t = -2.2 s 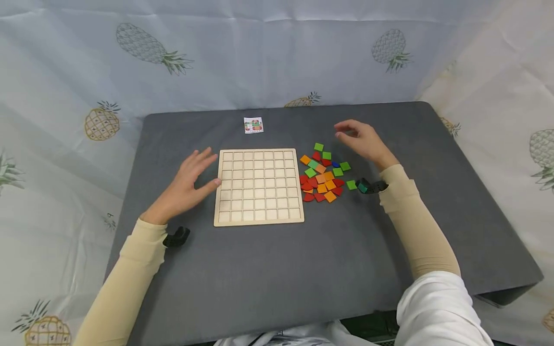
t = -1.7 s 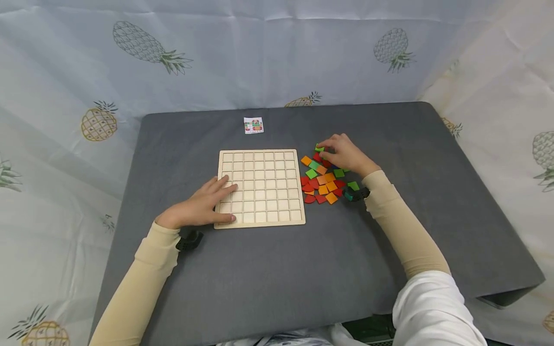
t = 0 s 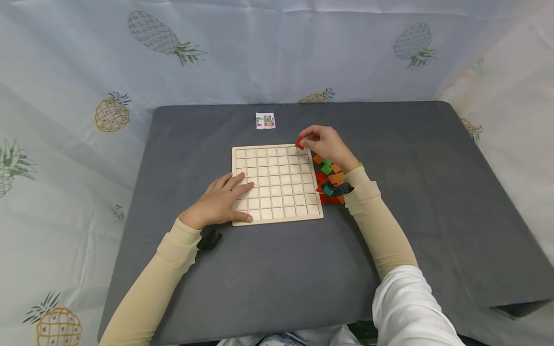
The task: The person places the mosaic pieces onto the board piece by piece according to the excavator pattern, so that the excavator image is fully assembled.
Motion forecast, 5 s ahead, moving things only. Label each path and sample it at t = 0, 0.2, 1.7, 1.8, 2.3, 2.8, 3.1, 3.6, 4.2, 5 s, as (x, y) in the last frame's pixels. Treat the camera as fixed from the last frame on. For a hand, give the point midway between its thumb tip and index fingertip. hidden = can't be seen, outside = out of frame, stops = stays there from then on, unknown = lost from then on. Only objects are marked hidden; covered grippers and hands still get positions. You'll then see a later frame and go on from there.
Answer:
red quarter-circle tile: (299, 144) (297, 147) (293, 159) stops
light orange square tile: (336, 168) (336, 168) (336, 168) (336, 168) (336, 168) (336, 168) (336, 168) (334, 165) (325, 149) (323, 148)
right hand: (301, 139) (298, 144) (298, 147) (304, 143) (330, 138) (332, 151) (320, 154) (335, 160) (328, 149) (324, 148)

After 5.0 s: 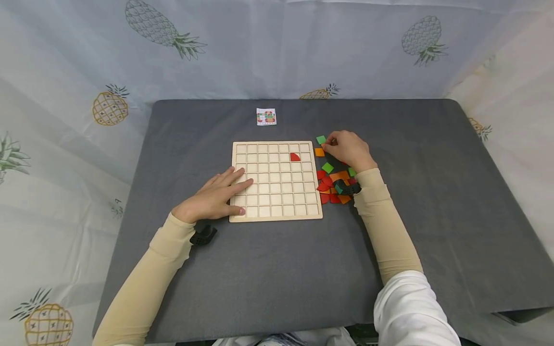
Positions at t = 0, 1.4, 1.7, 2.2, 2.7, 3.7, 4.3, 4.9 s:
light orange square tile: (325, 146) (296, 140) (288, 147) (284, 157) stops
right hand: (327, 146) (294, 141) (286, 148) (282, 157) (282, 158) (334, 138) (332, 142) (343, 161)

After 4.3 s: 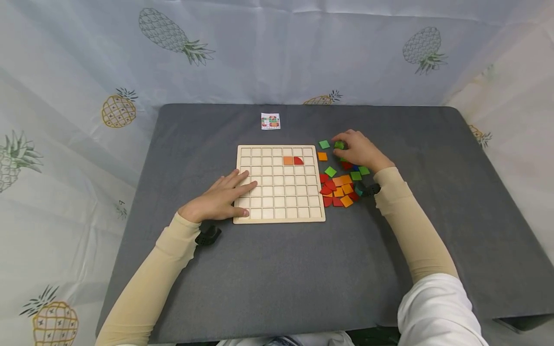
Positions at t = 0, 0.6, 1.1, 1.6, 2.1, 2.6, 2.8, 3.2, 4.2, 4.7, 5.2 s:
red quarter-circle tile: (347, 165) (347, 165) (336, 153) (309, 143) (286, 147) (276, 158) stops
right hand: (335, 146) (346, 164) (335, 156) (309, 141) (287, 143) (277, 154) (277, 157) (277, 157) (298, 141) (330, 135) (340, 141)

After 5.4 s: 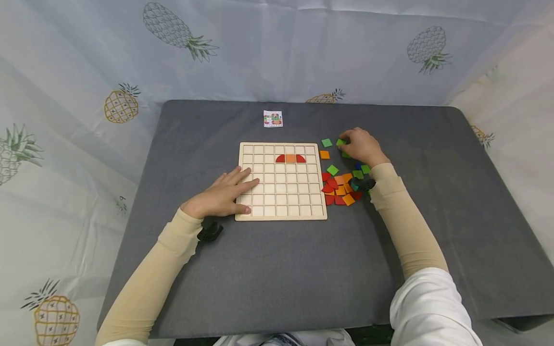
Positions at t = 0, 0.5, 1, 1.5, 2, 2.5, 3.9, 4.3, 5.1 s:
green square tile: (341, 142) (321, 143) (307, 157) (303, 166) stops
green square tile: (345, 155) (345, 155) (345, 155) (345, 155) (345, 155) (345, 155) (347, 152) (344, 155) (327, 149)
right hand: (341, 142) (320, 144) (305, 158) (301, 167) (300, 169) (303, 165) (350, 152) (347, 155) (328, 151)

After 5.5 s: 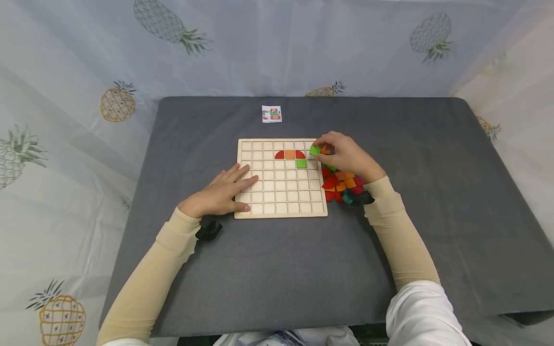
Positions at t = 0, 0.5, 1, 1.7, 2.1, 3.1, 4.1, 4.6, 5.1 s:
green square tile: (315, 150) (306, 165) (302, 172) stops
green square tile: (332, 168) (332, 168) (332, 168) (332, 168) (332, 168) (332, 168) (332, 157) (325, 152) (296, 168)
right hand: (316, 152) (306, 168) (302, 173) (301, 174) (301, 173) (338, 148) (334, 158) (326, 153) (297, 172)

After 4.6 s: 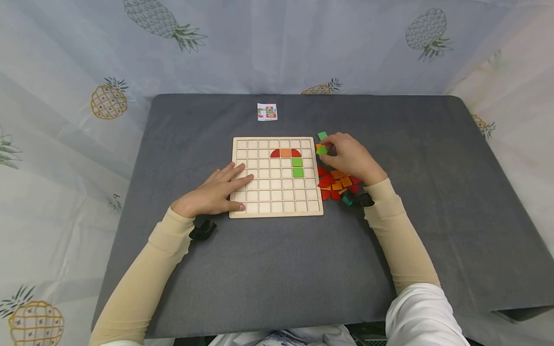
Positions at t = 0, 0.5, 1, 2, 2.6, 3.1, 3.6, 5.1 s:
green square tile: (321, 150) (291, 166) (286, 174) stops
green square tile: (363, 162) (363, 162) (363, 162) (363, 162) (363, 162) (362, 162) (362, 157) (282, 151)
right hand: (321, 151) (293, 171) (287, 177) (288, 174) (332, 147) (362, 153) (362, 156) (279, 153)

